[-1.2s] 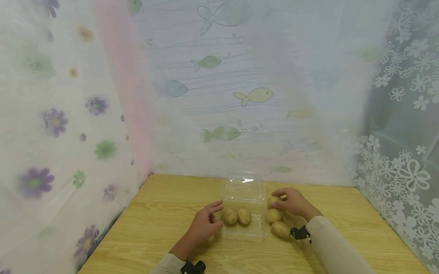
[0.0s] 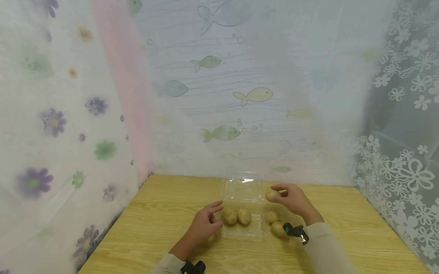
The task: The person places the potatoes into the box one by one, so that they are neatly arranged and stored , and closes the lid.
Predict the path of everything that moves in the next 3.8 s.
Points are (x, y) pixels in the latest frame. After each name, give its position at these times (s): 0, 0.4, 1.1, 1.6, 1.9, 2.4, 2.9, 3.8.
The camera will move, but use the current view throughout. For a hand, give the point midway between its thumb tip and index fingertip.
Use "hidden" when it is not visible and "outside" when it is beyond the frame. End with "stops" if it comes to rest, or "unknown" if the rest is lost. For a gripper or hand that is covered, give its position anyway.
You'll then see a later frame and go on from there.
small yellow potato: (273, 196) (271, 194) (266, 198) (259, 200) (255, 204) (248, 211) (239, 218) (235, 223)
right hand: (268, 193) (266, 191) (259, 196) (253, 198) (249, 202) (241, 209) (234, 219) (230, 222)

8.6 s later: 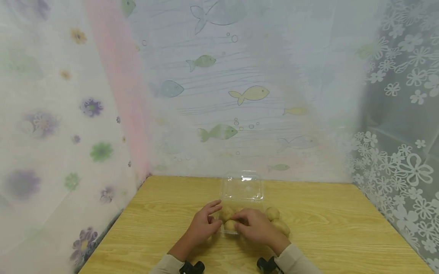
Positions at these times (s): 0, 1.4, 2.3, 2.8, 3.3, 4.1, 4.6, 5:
right hand: (230, 222) (230, 222) (230, 222) (230, 223) (230, 218) (251, 202) (267, 200) (275, 204)

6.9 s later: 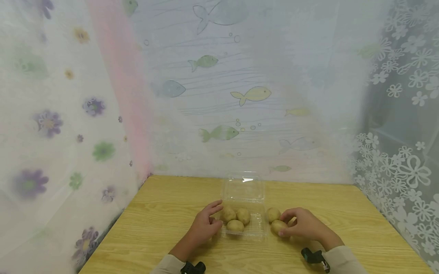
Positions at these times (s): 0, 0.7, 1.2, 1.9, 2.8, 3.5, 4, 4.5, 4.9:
oblong yellow potato: (279, 228) (278, 228) (277, 227) (277, 225) (279, 222) (277, 217) (274, 215) (266, 209) (264, 208)
right hand: (277, 227) (276, 228) (275, 227) (274, 224) (274, 220) (272, 216) (269, 214) (261, 208) (259, 207)

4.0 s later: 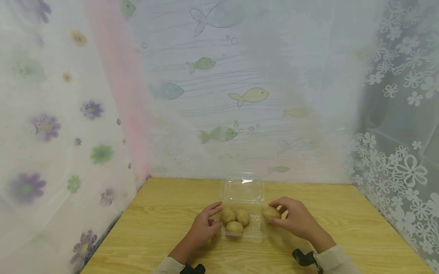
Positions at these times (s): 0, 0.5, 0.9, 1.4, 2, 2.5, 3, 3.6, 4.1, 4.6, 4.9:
oblong yellow potato: (272, 214) (263, 208) (261, 207) (260, 210) (258, 214) (257, 217) stops
right hand: (267, 213) (259, 208) (257, 207) (256, 211) (253, 214) (254, 215) stops

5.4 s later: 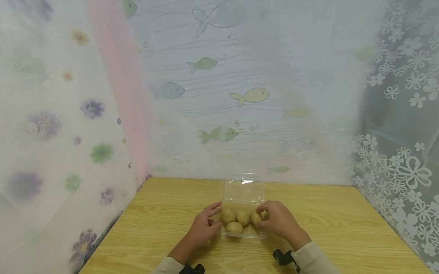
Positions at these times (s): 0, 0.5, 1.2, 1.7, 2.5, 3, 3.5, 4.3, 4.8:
right hand: (254, 218) (255, 219) (254, 218) (258, 209) (268, 204) (269, 207) (271, 214) (267, 216) (267, 214)

